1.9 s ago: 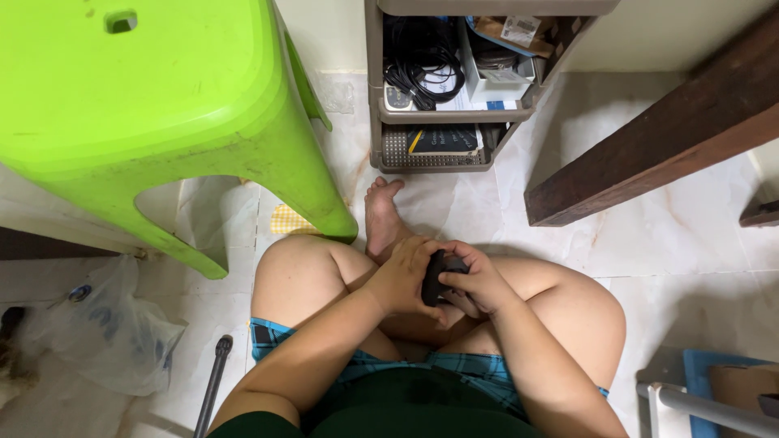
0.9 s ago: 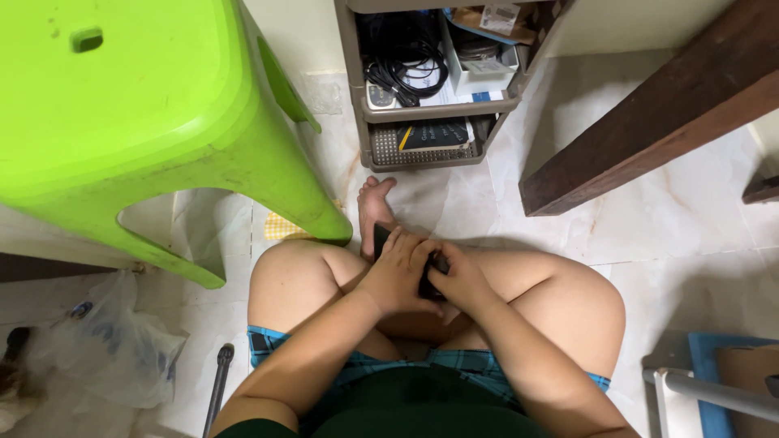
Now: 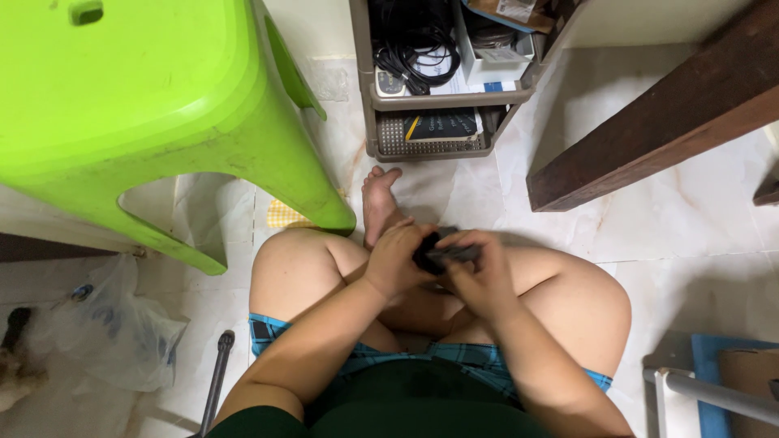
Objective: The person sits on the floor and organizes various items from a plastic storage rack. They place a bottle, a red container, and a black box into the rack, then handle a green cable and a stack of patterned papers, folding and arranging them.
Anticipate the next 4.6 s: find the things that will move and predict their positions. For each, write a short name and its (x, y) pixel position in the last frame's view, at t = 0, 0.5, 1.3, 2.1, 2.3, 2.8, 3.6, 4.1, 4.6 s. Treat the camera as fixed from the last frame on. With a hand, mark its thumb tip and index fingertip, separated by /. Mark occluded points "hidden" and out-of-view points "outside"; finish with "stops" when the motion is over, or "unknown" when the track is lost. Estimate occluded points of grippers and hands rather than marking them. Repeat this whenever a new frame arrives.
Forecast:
black fabric pouch: (435, 253) (436, 263) (585, 346) (531, 340) (515, 304) (466, 122) (416, 44) stops
left hand: (439, 267)/(435, 228) (460, 279)/(465, 244) (637, 402)/(680, 354) (531, 348)/(533, 327) (500, 298)/(516, 274) (404, 174)/(429, 173) (487, 230)/(508, 227) (731, 436)/(750, 431) outside
right hand: (450, 266)/(457, 242) (446, 289)/(462, 279) (642, 402)/(685, 401) (593, 374)/(583, 331) (560, 323)/(546, 323) (494, 151)/(482, 139) (562, 271)/(548, 247) outside outside

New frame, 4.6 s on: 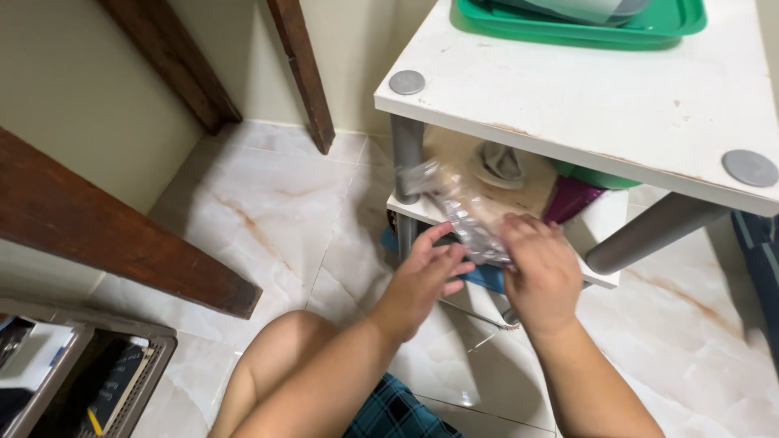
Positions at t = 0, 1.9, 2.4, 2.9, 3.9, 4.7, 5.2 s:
green plastic dipper with coins: (599, 178) (722, 421) (289, 405) outside (109, 373) stops
plastic pack of yellow checkered papers: (487, 195) (517, 206) (517, 206) hidden hidden (518, 177) (492, 208)
magenta folder: (568, 200) (568, 200) (568, 200) (568, 200) (568, 200) (568, 200) (524, 206)
small crumpled gray cloth: (500, 163) (500, 163) (500, 163) (500, 163) (500, 163) (500, 163) (577, 199)
left hand: (454, 247)/(447, 227) (493, 384)/(508, 348) outside/(256, 418) outside outside outside/(244, 421) outside/(268, 409)
right hand: (513, 254)/(503, 220) (705, 385)/(732, 350) (373, 428)/(358, 365) outside (138, 419)/(131, 428) (499, 262)/(518, 193) (526, 288)/(515, 268)

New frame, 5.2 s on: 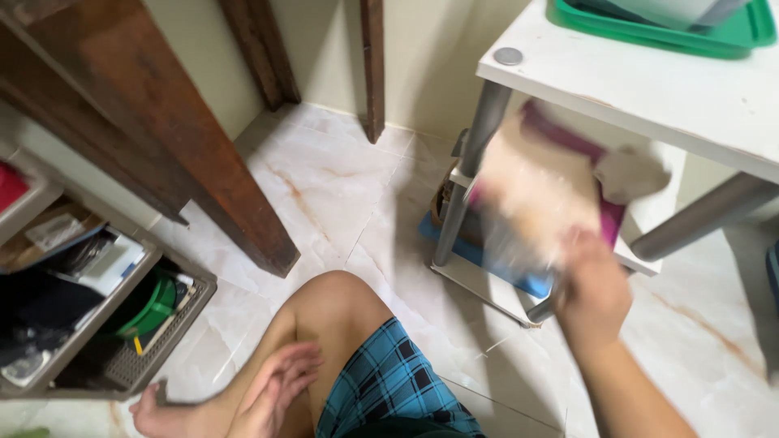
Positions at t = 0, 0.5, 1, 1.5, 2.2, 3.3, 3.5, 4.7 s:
plastic pack of yellow checkered papers: (536, 195) (409, 319) (331, 361) (344, 346) (338, 280) (226, 432) outside (252, 376)
magenta folder: (584, 170) (443, 241) (314, 307) (317, 297) (331, 306) stops
small crumpled gray cloth: (631, 173) (598, 231) hidden hidden hidden hidden hidden hidden
left hand: (227, 370)/(301, 351) (369, 319)/(385, 299) (299, 373)/(308, 368) (303, 367)/(302, 356) (297, 374)/(313, 357) outside outside outside
right hand: (568, 258)/(562, 235) (464, 365)/(441, 347) (387, 424)/(344, 368) (358, 345)/(370, 298) (348, 278)/(336, 246) (258, 395)/(250, 381) outside (259, 369)/(245, 360)

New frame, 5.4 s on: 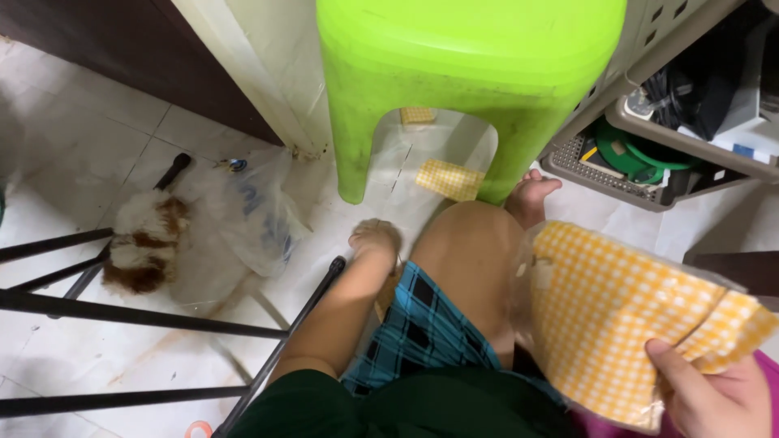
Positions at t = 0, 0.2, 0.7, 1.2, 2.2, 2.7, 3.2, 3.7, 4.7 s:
plastic pack of yellow checkered papers: (627, 319) (637, 312) (644, 329) (636, 372) (679, 389) stops
yellow checkered paper sheet: (387, 296) (387, 296) (479, 244) (614, 387) (567, 310) (567, 324) (681, 389) (676, 383) (518, 211)
yellow checkered paper sheet: (449, 180) (449, 180) (449, 180) (449, 180) (454, 179) (459, 172) (624, 351) (603, 363) (490, 264)
left hand: (394, 248)/(383, 230) (384, 253)/(377, 244) (417, 200)/(409, 198) (583, 305)/(587, 296) (438, 180)/(425, 168) (446, 209)/(442, 200) (609, 420)/(604, 412) outside/(607, 425) (443, 107)/(434, 93)
right hand: (657, 347)/(661, 306) (671, 348)/(676, 311) (693, 368)/(706, 331) (699, 431)/(760, 405) (619, 335)/(617, 321) (622, 342)/(628, 343) (710, 395)/(661, 373) (658, 397)/(659, 367) (540, 265)/(535, 248)

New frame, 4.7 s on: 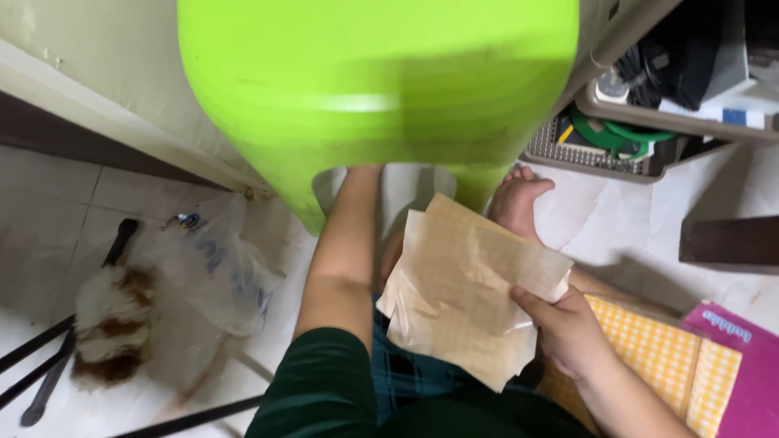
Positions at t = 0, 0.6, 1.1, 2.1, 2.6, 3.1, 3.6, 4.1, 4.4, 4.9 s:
yellow checkered paper sheet: (487, 231) (523, 248) (679, 345) outside outside (664, 417) (640, 396) (625, 395) (635, 396) (634, 384)
yellow checkered paper sheet: (469, 296) (544, 320) outside hidden hidden hidden hidden hidden hidden hidden
yellow checkered paper sheet: hidden (400, 235) (560, 416) outside (671, 393) (623, 372) hidden hidden hidden hidden
left hand: (389, 124)/(377, 111) (373, 256)/(366, 232) (544, 330)/(554, 324) (678, 423)/(682, 402) (625, 346)/(631, 325) (572, 333)/(580, 321) (580, 342)/(583, 328) (579, 336)/(582, 303) (569, 323)/(574, 296) (590, 356)/(594, 333)
right hand: (520, 294)/(512, 273) (588, 314)/(577, 292) (708, 430)/(718, 389) outside (713, 433)/(694, 404) outside (709, 417)/(698, 403) (669, 421)/(655, 397) (681, 424)/(666, 402) (677, 419)/(670, 397)

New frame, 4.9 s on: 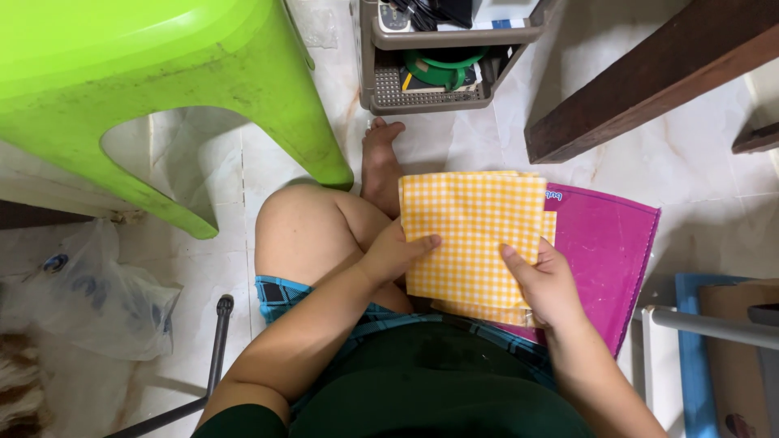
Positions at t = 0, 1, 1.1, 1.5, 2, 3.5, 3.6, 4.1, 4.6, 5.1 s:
plastic pack of yellow checkered papers: (499, 314) (499, 314) (514, 258) (508, 260) (502, 262) (397, 249) (399, 248) (424, 243) (410, 220) (395, 218)
yellow checkered paper sheet: (472, 241) (620, 230) (640, 245) (631, 274) (654, 266) (561, 255) (569, 255) (469, 318) (435, 274) (462, 256)
left hand: (434, 233)/(438, 216) (477, 256)/(492, 251) (498, 272)/(523, 274) (508, 278)/(510, 278) (512, 276)/(524, 276) (374, 258)/(381, 252) (377, 251)/(379, 251) (431, 209)/(431, 202) (406, 211)/(410, 208) (383, 243)/(412, 211)
right hand: (504, 252)/(498, 239) (642, 257)/(636, 250) (668, 272)/(661, 266) (659, 301)/(653, 309) (681, 296)/(675, 299) (589, 279)/(585, 278) (594, 280)/(589, 278) (521, 305)/(524, 292) (501, 283)/(480, 260) (508, 270)/(503, 246)

